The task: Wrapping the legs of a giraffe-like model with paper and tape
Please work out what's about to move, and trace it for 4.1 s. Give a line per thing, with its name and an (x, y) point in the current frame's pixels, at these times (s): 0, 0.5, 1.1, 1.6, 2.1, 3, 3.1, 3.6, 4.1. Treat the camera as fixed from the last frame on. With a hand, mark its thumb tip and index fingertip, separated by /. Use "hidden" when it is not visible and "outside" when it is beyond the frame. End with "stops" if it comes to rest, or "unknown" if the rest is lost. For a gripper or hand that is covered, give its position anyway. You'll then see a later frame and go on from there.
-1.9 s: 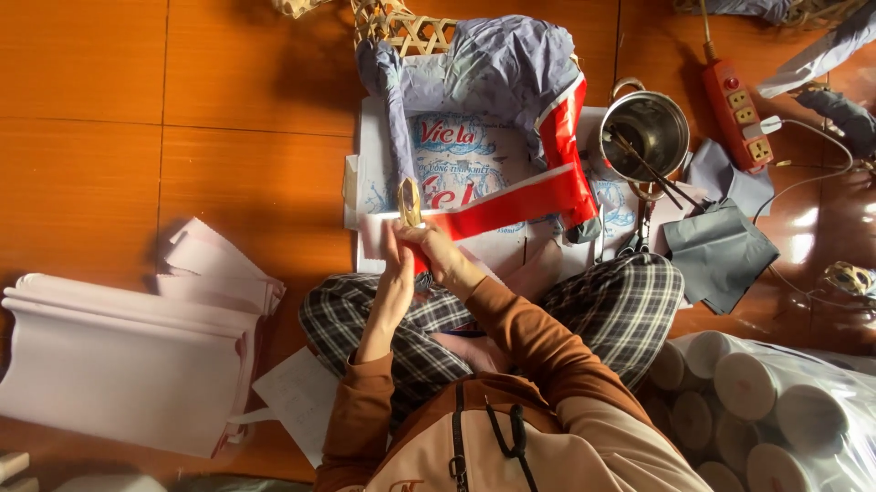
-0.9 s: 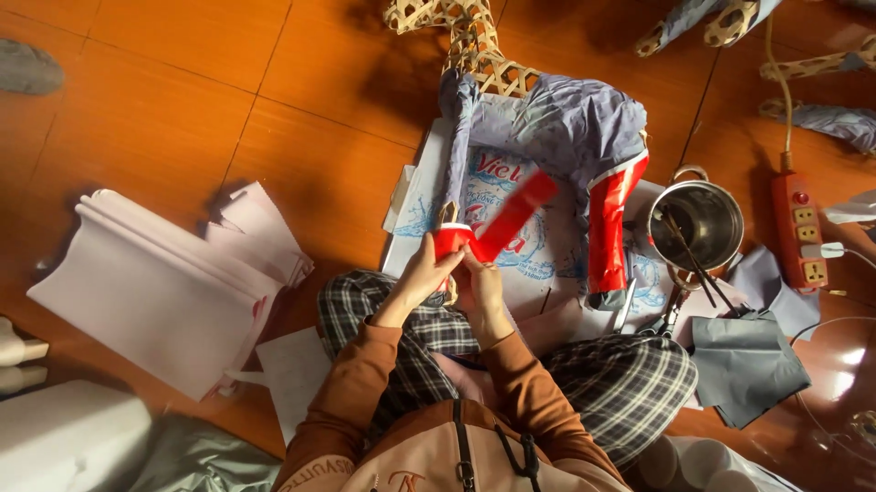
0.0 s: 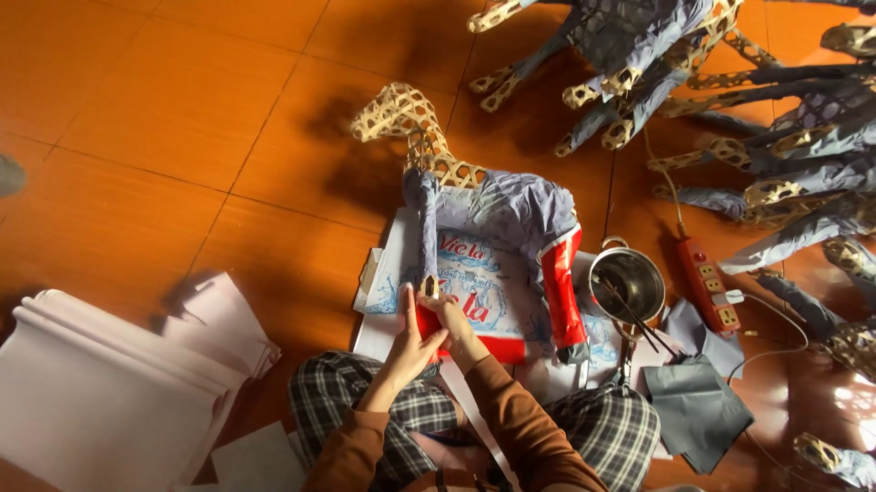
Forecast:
woven bamboo giraffe model: (486, 205) (488, 206) (492, 205) (499, 206) (505, 204) (488, 204) (489, 201) stops
red paper strip with white back: (458, 342) (352, 194) (462, 294) (403, 290) (406, 203) (444, 265) (414, 323) (413, 231) (442, 244)
left hand: (446, 325)/(408, 280) (431, 226)/(413, 182) (445, 304)/(421, 280) (433, 298)/(414, 281) (414, 216)/(402, 172) (434, 279)/(413, 252) (429, 282)/(411, 253) (414, 200)/(403, 161) (438, 251)/(413, 240)
right hand: (414, 293)/(415, 298) (409, 312)/(425, 285) (447, 294)/(444, 313) (417, 259)/(407, 272) (410, 273)/(435, 245) (433, 264)/(423, 281) (417, 250)/(407, 267) (397, 257)/(428, 230) (436, 248)/(433, 263)

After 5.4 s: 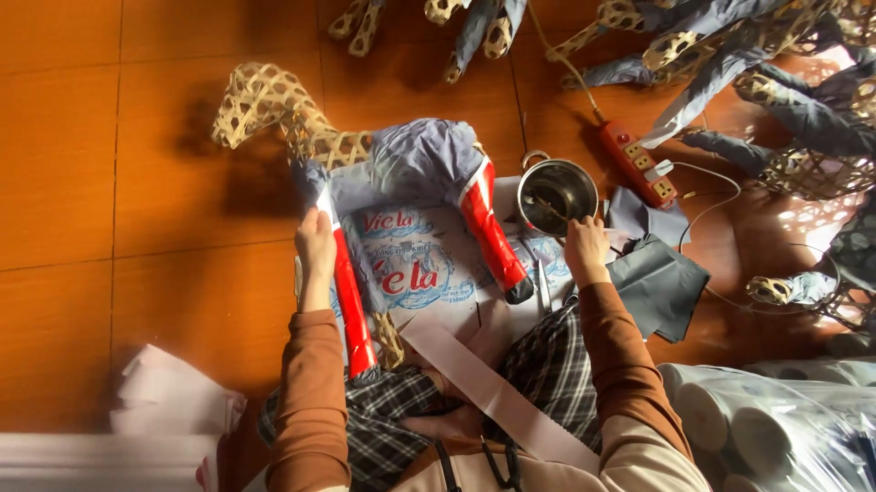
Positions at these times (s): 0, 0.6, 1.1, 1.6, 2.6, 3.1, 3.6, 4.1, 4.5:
woven bamboo giraffe model: (383, 171) (388, 166) (384, 171) (382, 169) (380, 168) (377, 164) (372, 165) (371, 164) (329, 136)
red paper strip with white back: (345, 280) (346, 287) (338, 286) (338, 283) (333, 260) (347, 302) (339, 274) (333, 276) (305, 224)
thin dark glue stick: (558, 215) (540, 225) (560, 220) stops
left hand: (321, 213)/(327, 218) (328, 207)/(324, 204) (320, 226)/(307, 197) (320, 231)/(306, 199) (312, 204)/(313, 193) (345, 232)/(325, 219) (377, 316)/(367, 305) (330, 331)/(333, 325) (308, 318)/(328, 306)
right hand: (568, 233)/(570, 229) (561, 256)/(549, 238) (378, 254)/(364, 241) (379, 251)/(361, 240) (338, 215)/(347, 230) (332, 204)/(336, 199) (308, 196)/(312, 209) (347, 305)/(346, 298) (324, 287)/(314, 249)

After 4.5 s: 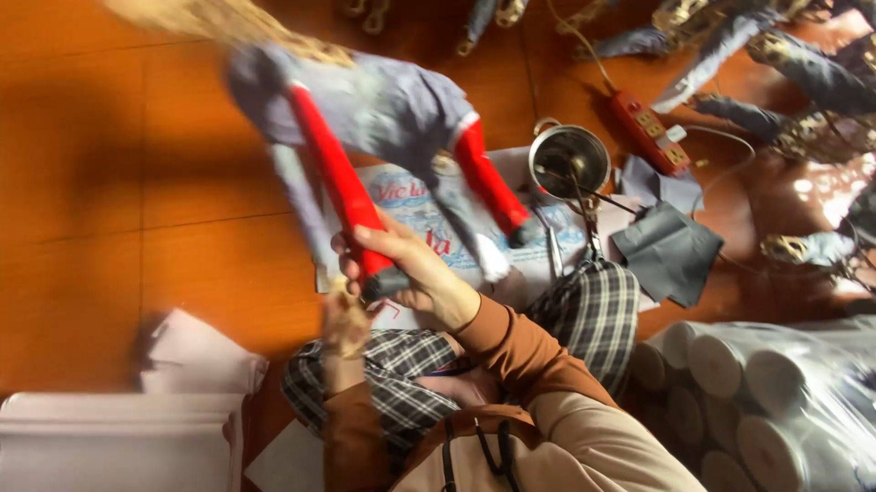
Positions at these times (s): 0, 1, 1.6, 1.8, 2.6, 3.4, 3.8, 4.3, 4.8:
woven bamboo giraffe model: (353, 104) (260, 190) (250, 194) stops
red paper strip with white back: (337, 171) (382, 249) (378, 244) (362, 245) stops
dark paper sheet: (668, 253) (681, 255) (677, 251) (537, 264) (402, 319) (374, 334) (350, 313) (371, 314) (375, 307)
left hand: (332, 283)/(352, 271) (348, 298)/(372, 284) (411, 299)/(411, 292) (463, 320)/(456, 282) (362, 335)/(390, 328) (355, 330)/(369, 328) (322, 347)/(359, 324) (375, 319)/(389, 318) (346, 299)/(378, 293)
right hand: (355, 231)/(343, 201) (616, 241)/(627, 234) (615, 243)/(612, 240) (514, 295)/(506, 293) (428, 310)/(426, 307) (428, 362)/(389, 331) (388, 314)/(395, 310) (392, 301)/(400, 292) (388, 291)/(397, 281)

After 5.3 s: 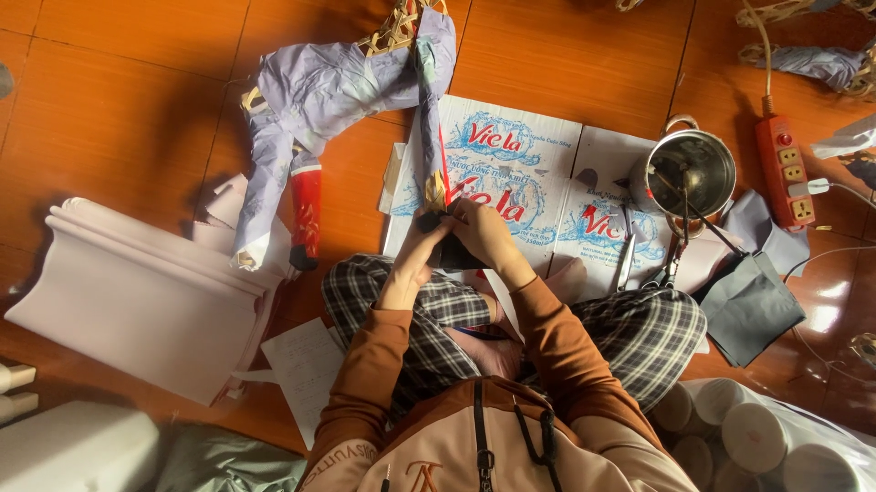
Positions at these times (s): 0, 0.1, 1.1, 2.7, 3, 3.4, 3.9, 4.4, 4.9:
woven bamboo giraffe model: (349, 82) (351, 81) (350, 86) (374, 82) (386, 82) (396, 79) (384, 87) stops
dark paper sheet: (450, 246) (454, 246) (456, 240) (452, 246) (459, 247) (463, 247) (459, 251) (462, 258) (466, 266)
red paper strip with white back: hidden hidden hidden (572, 280) (663, 173) (645, 230) (608, 264) (533, 254) (553, 257)
left hand: (457, 213)/(436, 197) (462, 213)/(431, 190) (457, 207)/(444, 190) (472, 243)/(467, 230) (480, 248)/(472, 214) (485, 249)/(482, 234) (470, 242)/(468, 230) (456, 237)/(452, 227) (422, 225)/(446, 237)
right hand: (447, 220)/(454, 217) (447, 217)/(450, 216) (443, 221)/(457, 222) (581, 225)/(556, 192) (687, 149)/(686, 151) (659, 164)/(650, 169) (535, 243)/(520, 211) (453, 258)/(443, 228) (455, 280)/(445, 251)

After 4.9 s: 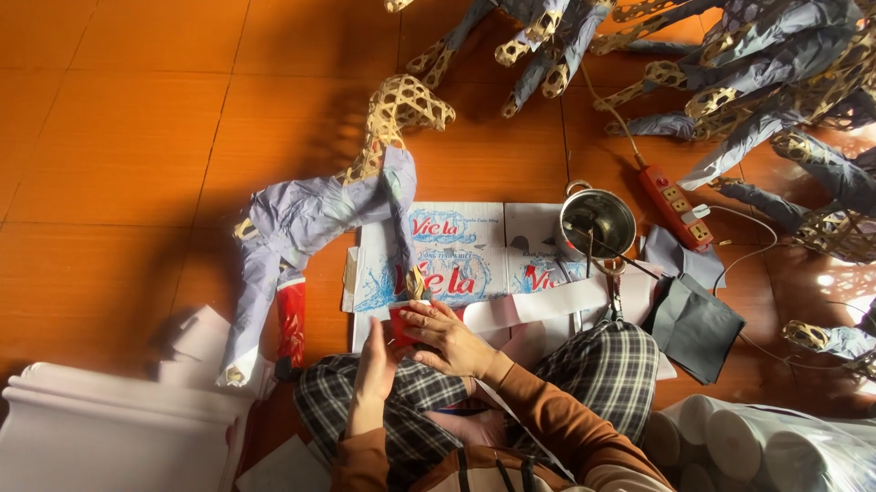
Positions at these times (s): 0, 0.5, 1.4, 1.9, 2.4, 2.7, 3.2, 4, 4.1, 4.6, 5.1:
red paper strip with white back: (493, 314) (451, 316) (445, 301) (466, 296) (469, 299) (460, 295) (465, 309) (419, 326) (398, 326) (335, 298) (463, 278)
left hand: (377, 314)/(402, 320) (411, 321)/(408, 323) (395, 328)/(397, 330) (410, 329)/(394, 320) (443, 324)/(422, 307) (434, 326)/(416, 310) (408, 317)/(412, 312) (416, 352)/(417, 355) (409, 337)/(412, 344) (345, 278)/(306, 283) (431, 294)/(411, 294)
right hand: (412, 355)/(400, 331) (454, 331)/(432, 370) (456, 308)/(457, 306) (459, 313)/(466, 298) (459, 319)/(464, 306) (422, 323)/(425, 292) (408, 321)/(407, 313) (408, 308)/(410, 308) (408, 307)/(411, 307) (391, 333)/(415, 287) (429, 295)/(428, 309)

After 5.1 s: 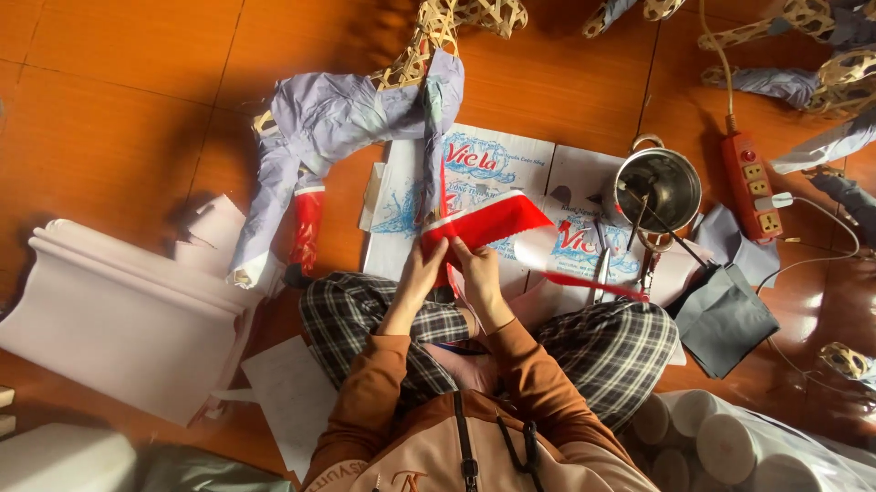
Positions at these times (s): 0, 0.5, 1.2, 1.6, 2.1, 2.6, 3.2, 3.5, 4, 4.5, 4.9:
red paper strip with white back: (493, 223) (503, 225) (494, 252) (345, 173) (445, 211) (509, 180) (425, 236) (396, 123) (471, 201) (465, 195) (431, 224)
left hand: (455, 234)/(434, 227) (464, 249)/(430, 227) (460, 275)/(432, 224) (387, 180)/(340, 151) (449, 222)/(418, 207) (454, 230)/(421, 210) (439, 230)/(395, 186) (425, 135)/(402, 90) (446, 205)/(424, 190) (446, 224)/(423, 198) (458, 233)/(421, 185)
right hand: (453, 233)/(448, 248) (557, 204)/(552, 213) (420, 240)/(421, 236) (415, 243)/(434, 210) (449, 215)/(444, 223) (565, 221)/(555, 227) (422, 212)/(422, 220) (415, 224)/(443, 186) (447, 196)/(442, 208) (450, 209)/(446, 208) (429, 193)/(426, 201)

